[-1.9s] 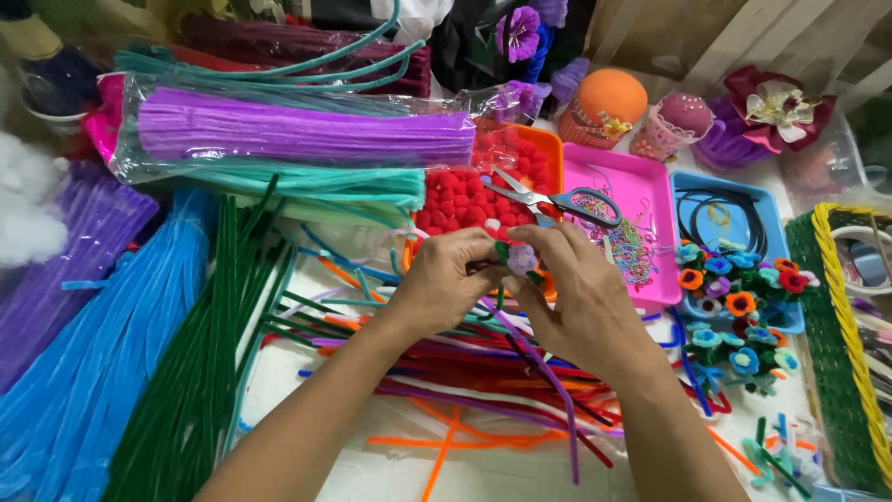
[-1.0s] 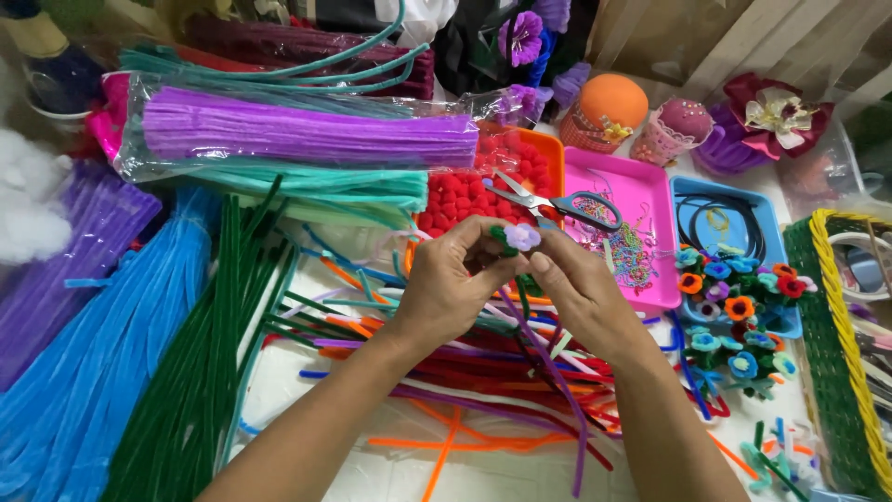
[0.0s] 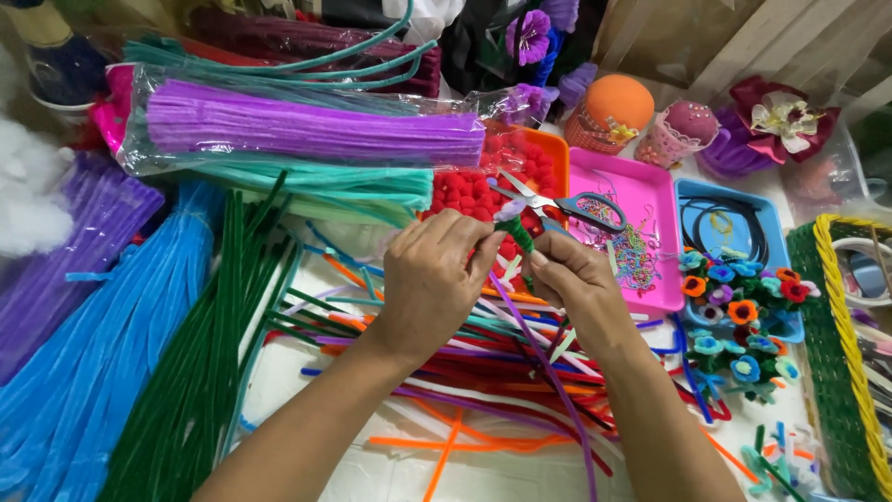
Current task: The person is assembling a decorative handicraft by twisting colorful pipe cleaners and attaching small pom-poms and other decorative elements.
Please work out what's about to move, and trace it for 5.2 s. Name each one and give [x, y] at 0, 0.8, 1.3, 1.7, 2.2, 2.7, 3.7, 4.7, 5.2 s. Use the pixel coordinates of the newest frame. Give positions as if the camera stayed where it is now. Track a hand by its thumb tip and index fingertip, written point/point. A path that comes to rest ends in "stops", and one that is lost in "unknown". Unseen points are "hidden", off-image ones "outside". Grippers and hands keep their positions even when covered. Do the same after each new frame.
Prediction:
lavender pipe cleaner flower with green stem: [514, 222] [505, 245] [513, 233] [520, 226] [594, 192] [592, 195] [593, 217] [536, 221] [511, 234]
pale pink pipe cleaner flower: hidden hidden hidden [513, 269] [513, 269] [507, 264] [498, 249] [496, 251] [480, 249]
left hand: [502, 232]/[493, 232] [527, 266]/[514, 249] [526, 257]/[514, 246] [507, 233]/[519, 203] [504, 239]/[505, 206] [514, 296]/[512, 282] [492, 260]/[509, 243] [493, 251]/[495, 229] [489, 241]/[489, 226]
right hand: [534, 260]/[520, 273] [525, 271]/[521, 287] [519, 267]/[509, 288] [529, 249]/[519, 267] [598, 221]/[570, 231] [596, 223]/[577, 237] [604, 241]/[588, 254] [548, 247]/[540, 257] [541, 244]/[541, 241]

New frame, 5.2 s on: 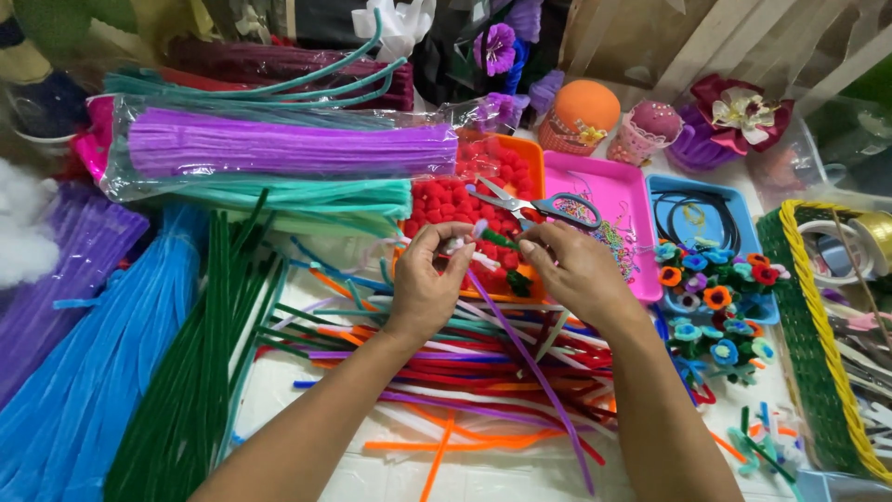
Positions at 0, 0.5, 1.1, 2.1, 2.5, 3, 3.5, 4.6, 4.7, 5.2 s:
lavender pipe cleaner flower with green stem: [489, 234] [488, 252] stops
pale pink pipe cleaner flower: [463, 251] [433, 210] [393, 185] [380, 180] [369, 176] [381, 182] [381, 183] [386, 185] [387, 187] [416, 201]
dark green pipe cleaner lengths: hidden hidden hidden hidden hidden hidden hidden [407, 340] [418, 343] [430, 390]
pile of mixed-color pipe cleaners: [484, 363] [484, 363] [475, 357] [480, 357] [478, 349] [485, 345] [485, 344] [483, 347] stops
long purple pipe cleaner: [538, 374] [538, 374] [556, 426] [514, 313] [604, 421] [561, 346] [561, 346] [561, 346] [561, 346] [589, 334]
left hand: [471, 243]/[469, 229] [445, 208]/[448, 182] [407, 182]/[405, 155] [399, 170]/[397, 150] [388, 167]/[386, 148] [400, 173]/[398, 153] [402, 173]/[402, 153] [406, 175]/[407, 157] [406, 177]/[409, 161] [436, 195]/[442, 183]
right hand: [521, 243]/[522, 241] [474, 305]/[471, 305] [441, 321]/[438, 316] [458, 408]/[449, 348] [494, 303]/[479, 289] [468, 393]/[459, 365] [461, 396]/[439, 349] [450, 362]/[453, 354] [452, 355]/[463, 354] [505, 405]/[472, 389]

